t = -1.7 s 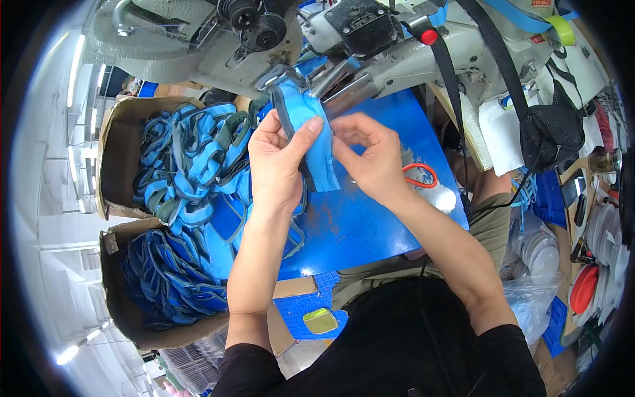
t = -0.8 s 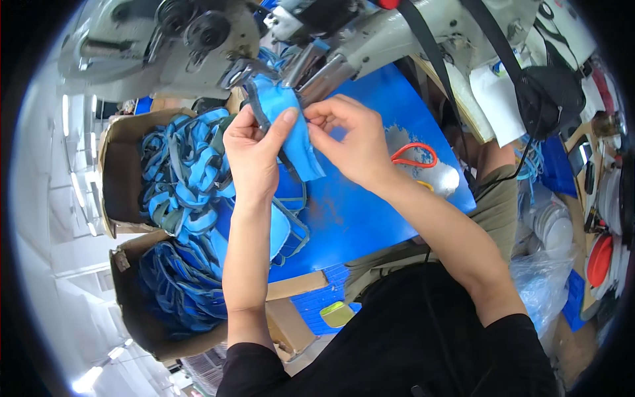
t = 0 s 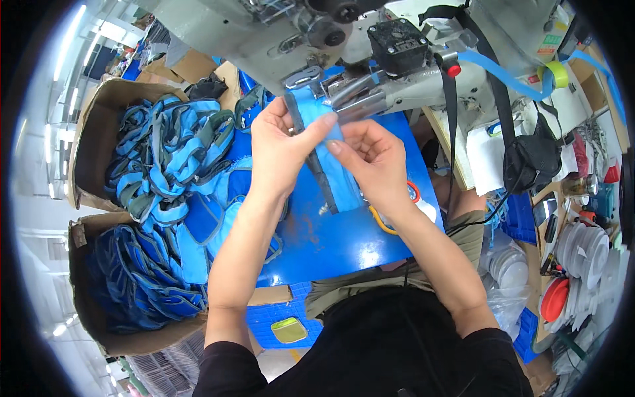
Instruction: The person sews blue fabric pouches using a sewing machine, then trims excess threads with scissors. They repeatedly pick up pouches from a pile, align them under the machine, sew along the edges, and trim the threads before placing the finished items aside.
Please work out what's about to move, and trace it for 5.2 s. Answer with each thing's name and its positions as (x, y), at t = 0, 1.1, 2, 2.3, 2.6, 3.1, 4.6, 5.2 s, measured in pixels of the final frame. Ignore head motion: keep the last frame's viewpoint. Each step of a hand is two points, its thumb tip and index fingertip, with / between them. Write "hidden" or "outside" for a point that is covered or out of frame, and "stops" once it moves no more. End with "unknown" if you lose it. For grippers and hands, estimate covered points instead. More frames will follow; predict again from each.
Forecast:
blue and grey zip pouch: (327, 151) (326, 156) (334, 162) (337, 156) (341, 156) (337, 160) (312, 108) (304, 125)
left hand: (332, 118)/(319, 99) (310, 131)/(314, 121) (301, 103)/(301, 111) (293, 98)/(296, 101) (297, 107)/(309, 113) (300, 102)/(300, 106) (303, 103)/(311, 100) (304, 147)/(303, 144)
right hand: (330, 148)/(336, 136) (339, 162)/(347, 145) (348, 154)/(335, 137) (363, 133)/(352, 124) (446, 61)/(433, 82) (342, 147)/(335, 141) unknown

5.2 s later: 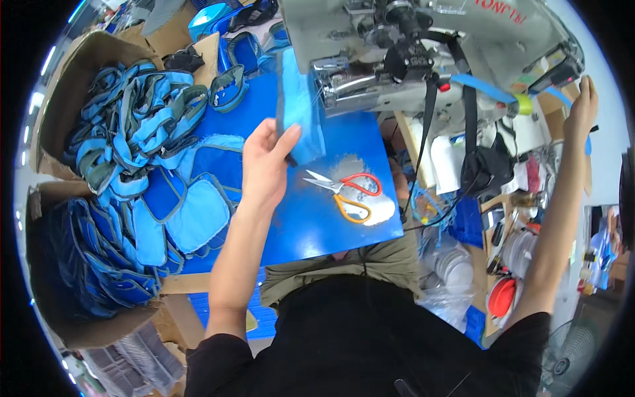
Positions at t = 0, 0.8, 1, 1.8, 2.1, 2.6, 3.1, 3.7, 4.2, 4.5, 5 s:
blue and grey zip pouch: (300, 107) (291, 178) (288, 176) (298, 204) (315, 200) (339, 276) (338, 283) (331, 268) (332, 247) (353, 233) (354, 245)
scissors with red and yellow handles: (342, 191) (370, 196) (342, 191) (355, 179) stops
left hand: (297, 127)/(294, 125) (247, 165)/(268, 155) (256, 158)/(278, 151) (292, 161)/(290, 144) (292, 165)/(291, 159) (300, 266)/(312, 257) (283, 280)/(312, 280) (286, 272)/(309, 270) (326, 222)/(335, 239) (320, 224)/(316, 207) (303, 240)/(328, 233)
right hand: (585, 76)/(581, 71) (363, 222)/(371, 188) (338, 218)/(345, 176) (332, 200)/(336, 183) (338, 187)/(337, 178) (359, 236)/(365, 253) (367, 244)/(372, 258) (361, 233)/(377, 248) (317, 240)/(338, 231) (353, 207)/(373, 227) (392, 196)/(390, 212)

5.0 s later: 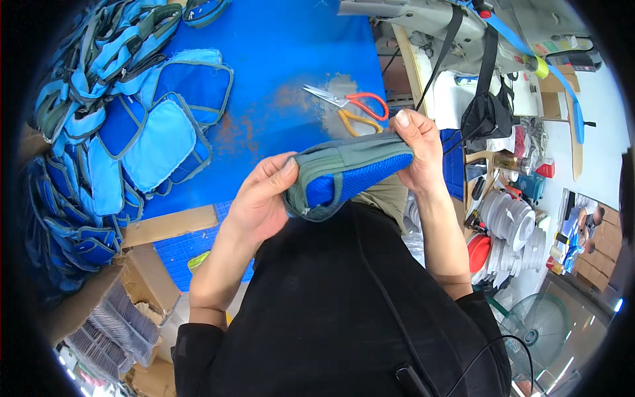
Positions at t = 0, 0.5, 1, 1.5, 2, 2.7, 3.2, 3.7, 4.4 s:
blue and grey zip pouch: (345, 174) (342, 167) (338, 163) (347, 173) (350, 167) (297, 163) (304, 137) outside outside
light blue and grey zipper fabric loop: (205, 10) (205, 10) (205, 10) (205, 10) (205, 10) (205, 10) (205, 10) (201, 2) (307, 159)
left hand: (291, 160)/(322, 153) (290, 136)/(320, 152) (302, 144)/(299, 141) (271, 156)/(302, 151) (264, 147)/(286, 147) (230, 135)/(256, 123) (242, 113)/(242, 107) (227, 24)/(220, 13) (250, 147)/(283, 114)
right hand: (402, 116)/(396, 135) (390, 124)/(390, 144) (374, 123)/(374, 140) (396, 107)/(382, 113) (388, 112)/(369, 117) (374, 129)/(361, 122) (360, 130)/(369, 130) (358, 156)/(363, 140) (340, 131)/(327, 105)

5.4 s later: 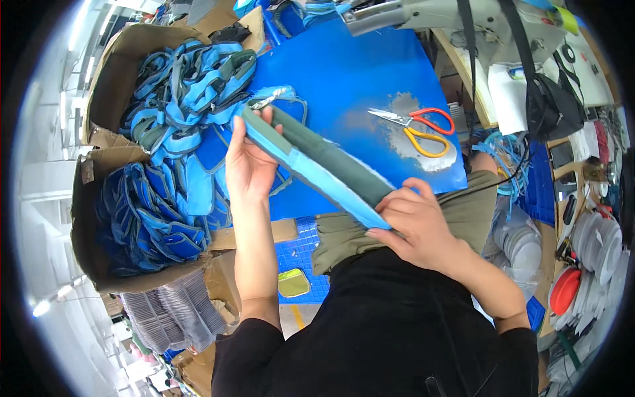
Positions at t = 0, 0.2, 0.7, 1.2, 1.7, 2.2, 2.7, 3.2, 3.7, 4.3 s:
light blue and grey zipper fabric loop: (317, 167) (325, 156) (326, 151) (344, 159) (332, 149) (336, 153) (322, 154) (341, 175) (339, 187) (342, 189)
blue mesh panel with light blue lining: (222, 184) (222, 184) (222, 184) (222, 184) (222, 184) (222, 184) (222, 184) (222, 184) (237, 164) (224, 138)
left hand: (236, 123)/(249, 113) (236, 117)/(248, 105) (239, 125)/(273, 102) (307, 139)/(325, 126) (333, 150)/(292, 110) (326, 150)/(302, 113) (335, 163)/(296, 118) (311, 188)/(306, 180) (249, 193)/(248, 183) (205, 155)/(205, 147)
right hand: (371, 235)/(382, 226) (395, 222)/(413, 218) (381, 194)/(392, 194) (354, 183)/(373, 186) (355, 174)/(363, 173) (355, 168)/(359, 164) (349, 167)/(352, 163) (380, 182)/(381, 177) (377, 206)/(374, 201) (374, 219)/(368, 214)

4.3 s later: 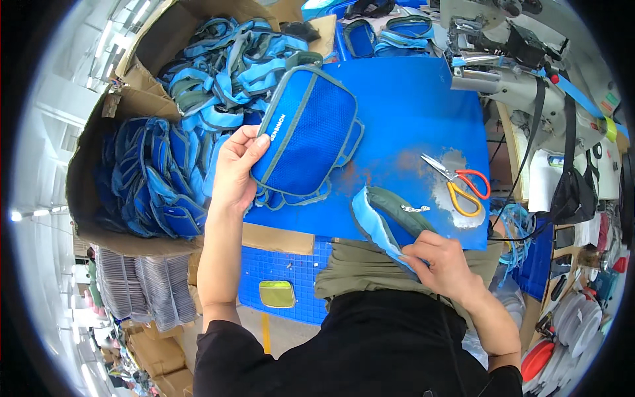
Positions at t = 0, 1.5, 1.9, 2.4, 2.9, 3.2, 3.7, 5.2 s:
scissors with red and yellow handles: (453, 182) (453, 182) (453, 182) (453, 182) (453, 182) (453, 182) (453, 182) (442, 244)
light blue and grey zipper fabric loop: (392, 223) (397, 272) (385, 272) (412, 241) (412, 237) (408, 234) (403, 232) (352, 226)
blue mesh panel with light blue lining: (306, 131) (398, 202) (402, 205) (409, 201) (413, 187) (418, 194) (417, 206) (368, 189)
left hand: (265, 139)/(267, 131) (384, 180)/(389, 167) (388, 189)/(390, 179) (409, 206)/(410, 198) (416, 200)/(418, 206) (406, 217)/(400, 211) (400, 209)/(393, 203) (322, 178)/(322, 169)
right hand: (409, 259)/(406, 253) (398, 310)/(395, 305) (390, 306)/(388, 303) (426, 219)/(427, 214) (424, 216)/(426, 212) (427, 221)/(430, 217) (418, 225)/(424, 222) (433, 275)/(446, 231)

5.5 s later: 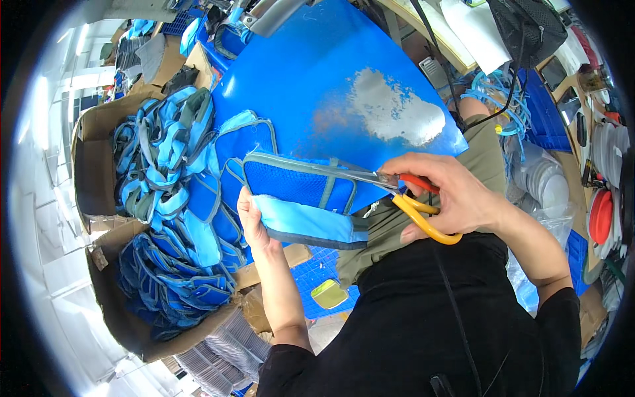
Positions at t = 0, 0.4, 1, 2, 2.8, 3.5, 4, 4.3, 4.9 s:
scissors with red and yellow handles: (399, 191) (398, 195) (409, 178) (405, 117) stops
light blue and grey zipper fabric loop: (311, 222) (309, 226) (310, 221) (330, 231) (346, 215) (333, 218) (336, 219) (336, 219) (330, 232)
blue mesh panel with light blue lining: (300, 184) (302, 187) (304, 181) (324, 197) (339, 196) (321, 188) (325, 194) (327, 196) (323, 213)
left hand: (252, 203)/(251, 199) (247, 207)/(251, 180) (253, 199)/(253, 193) (377, 238)/(369, 230) (321, 189)/(310, 190) (322, 204)/(311, 204) (322, 209)/(309, 211) (321, 210)/(309, 215) (317, 224)/(303, 233)
right hand: (404, 240)/(389, 173) (405, 242)/(386, 179) (401, 210)/(400, 164) (413, 145)/(398, 121) (356, 182)/(347, 157) (341, 208)/(347, 192) (341, 201)/(352, 191) (346, 201)/(356, 191) (344, 214)/(359, 204)

